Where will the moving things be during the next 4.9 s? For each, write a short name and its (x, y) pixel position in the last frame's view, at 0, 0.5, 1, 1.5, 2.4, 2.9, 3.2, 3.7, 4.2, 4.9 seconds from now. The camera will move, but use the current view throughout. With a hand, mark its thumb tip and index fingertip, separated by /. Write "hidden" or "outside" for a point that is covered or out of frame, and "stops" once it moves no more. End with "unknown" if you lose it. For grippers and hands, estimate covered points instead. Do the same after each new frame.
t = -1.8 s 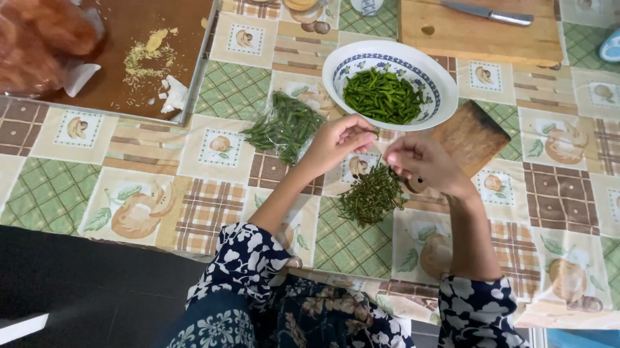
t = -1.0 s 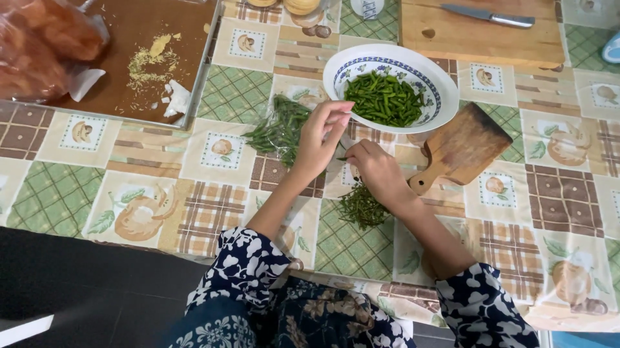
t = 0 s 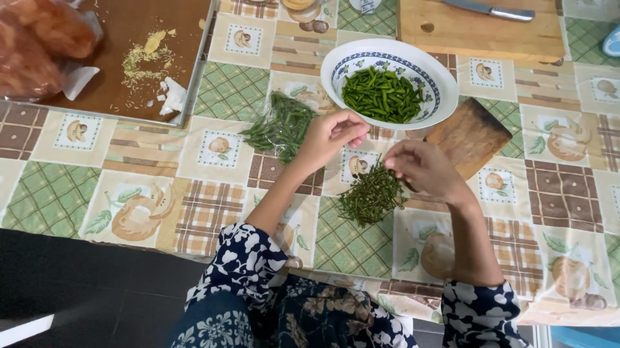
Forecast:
green chili pepper: hidden hidden hidden (331, 153) (371, 145) hidden hidden hidden hidden hidden
green chili pepper: hidden hidden hidden hidden hidden hidden hidden (350, 143) (366, 139) (373, 125)
left hand: (361, 130)/(365, 129) (356, 102)/(355, 71) (338, 110)/(344, 100) (338, 112)/(346, 103) (365, 146)/(368, 143) (383, 101)/(388, 74) (356, 103)/(350, 66) (351, 121)/(358, 108) (362, 141)/(365, 138) (368, 128)/(372, 127)
right hand: (389, 165)/(385, 163) (341, 164)/(341, 160) (326, 160)/(324, 149) (340, 147)/(338, 146) (381, 143)/(377, 143) (392, 177)/(390, 169) (340, 162)/(338, 156) (370, 145)/(362, 141) (377, 142)/(376, 138) (389, 171)/(388, 168)

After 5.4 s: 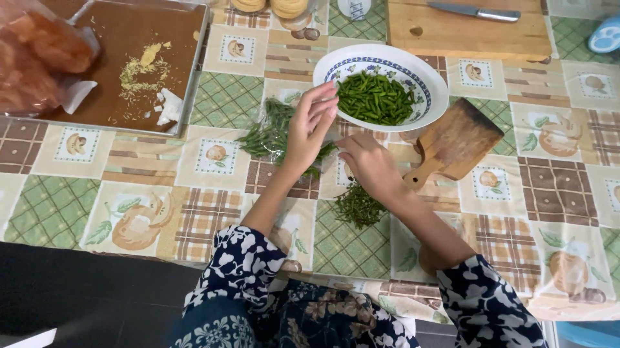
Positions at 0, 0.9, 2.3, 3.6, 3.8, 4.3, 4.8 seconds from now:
green chili pepper: hidden hidden hidden (360, 137) (369, 147) (373, 155) hidden
left hand: (334, 109)/(331, 83) (358, 142)/(362, 137) (355, 101)/(347, 63) (360, 148)/(366, 141) (362, 155)/(364, 149) (371, 157)/(372, 154) (371, 129)/(373, 126)
right hand: (341, 152)/(339, 145) (374, 143)/(373, 143) (343, 156)/(338, 146) (371, 153)/(371, 148) (376, 150)/(383, 137) (382, 150)/(384, 159) (388, 174)/(395, 177)

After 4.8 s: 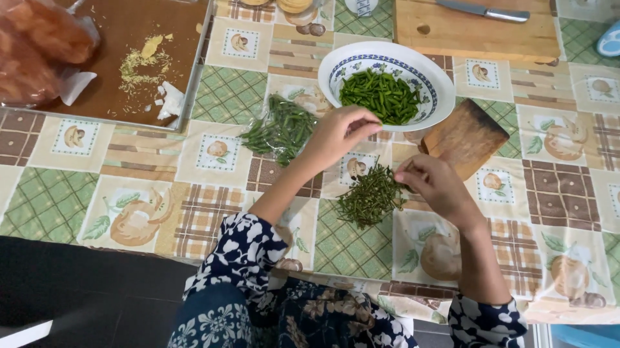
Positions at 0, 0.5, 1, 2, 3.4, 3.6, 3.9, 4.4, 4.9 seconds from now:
green chili pepper: hidden hidden (327, 148) (372, 149) (374, 155) (373, 151) (374, 155) hidden hidden
left hand: (377, 129)/(379, 125) (338, 103)/(329, 70) (320, 102)/(321, 85) (370, 148)/(371, 143) (370, 156)/(371, 148) (370, 152)/(370, 144) (371, 157)/(372, 150) (379, 107)/(378, 99) (325, 100)/(320, 79)
right hand: (393, 174)/(400, 177) (332, 162)/(334, 156) (339, 145)/(340, 143) (379, 153)/(384, 147) (380, 155)/(378, 155) (377, 151)/(378, 149) (380, 153)/(379, 155) (391, 179)/(389, 175) (360, 172)/(359, 169)

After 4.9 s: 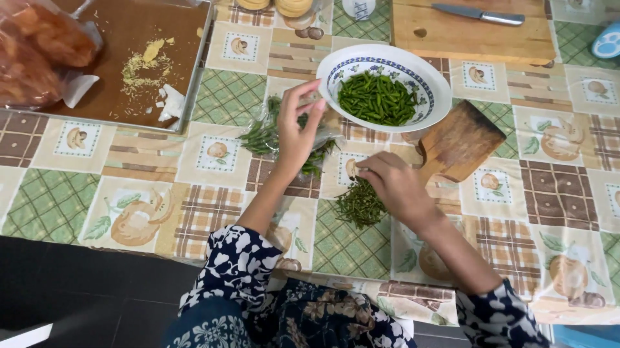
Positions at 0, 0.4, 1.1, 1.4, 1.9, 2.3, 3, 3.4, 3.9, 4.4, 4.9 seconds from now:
green chili pepper: hidden hidden (334, 144) (360, 157) (375, 158) (374, 160) (372, 161) (375, 155) hidden hidden hidden
left hand: (323, 101)/(319, 81) (311, 102)/(303, 85) (316, 105)/(314, 93) (355, 141)/(362, 130) (368, 161)/(371, 153) (369, 163)/(372, 157) (364, 156)/(367, 153) (370, 159)/(373, 152) (365, 149)/(367, 143) (376, 93)/(382, 74) (346, 119)/(355, 108)
right hand: (359, 173)/(357, 169) (326, 157)/(325, 144) (345, 152)/(342, 148) (378, 164)/(376, 155) (380, 162)/(378, 158) (380, 160)/(378, 159) (378, 177)/(382, 158) (380, 162)/(380, 156) (390, 165)/(388, 163) (352, 171)/(343, 170) (348, 167)/(343, 168)

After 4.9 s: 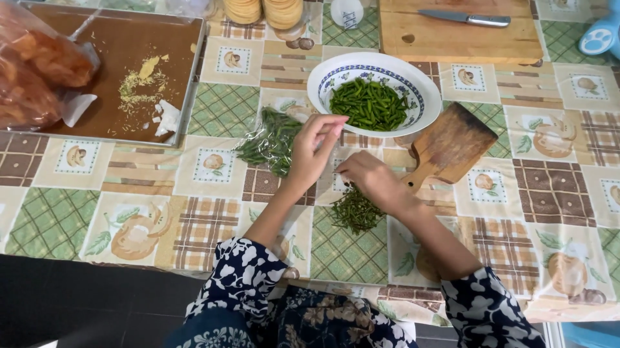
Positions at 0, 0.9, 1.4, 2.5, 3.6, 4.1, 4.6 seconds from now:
green chili pepper: hidden hidden hidden hidden (344, 157) (357, 157) hidden
left hand: (338, 127)/(345, 117) (337, 128)/(346, 120) (363, 161)/(367, 159) (336, 130)/(343, 124) (342, 135)/(345, 128) (353, 158)/(356, 156) (328, 126)/(334, 116)
right hand: (343, 174)/(338, 175) (329, 187)/(337, 185) (382, 151)/(376, 150) (383, 187)/(382, 185) (353, 156)/(352, 154) (365, 155)/(362, 155) (343, 180)/(345, 176)

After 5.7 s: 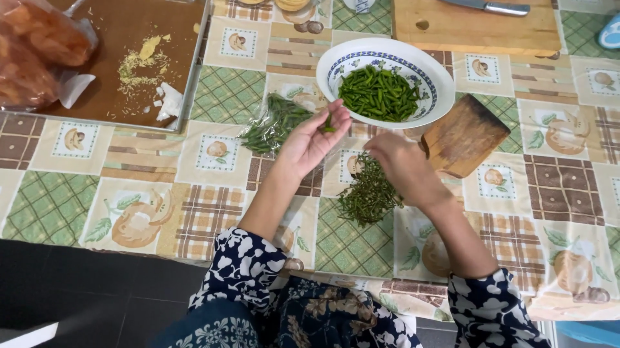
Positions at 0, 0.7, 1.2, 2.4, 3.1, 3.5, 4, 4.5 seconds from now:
left hand: (326, 113)/(338, 102) (384, 65)/(383, 48) (304, 96)/(312, 87) (354, 134)/(368, 125) (366, 146)/(366, 138) (365, 143)/(366, 138) (371, 147)/(372, 141) (370, 134)/(372, 128)
right hand: (368, 156)/(365, 151) (374, 178)/(371, 170) (324, 156)/(325, 142) (377, 143)/(374, 132) (383, 141)/(381, 121) (395, 137)/(379, 134) (383, 139)/(381, 139) (392, 174)/(386, 174)

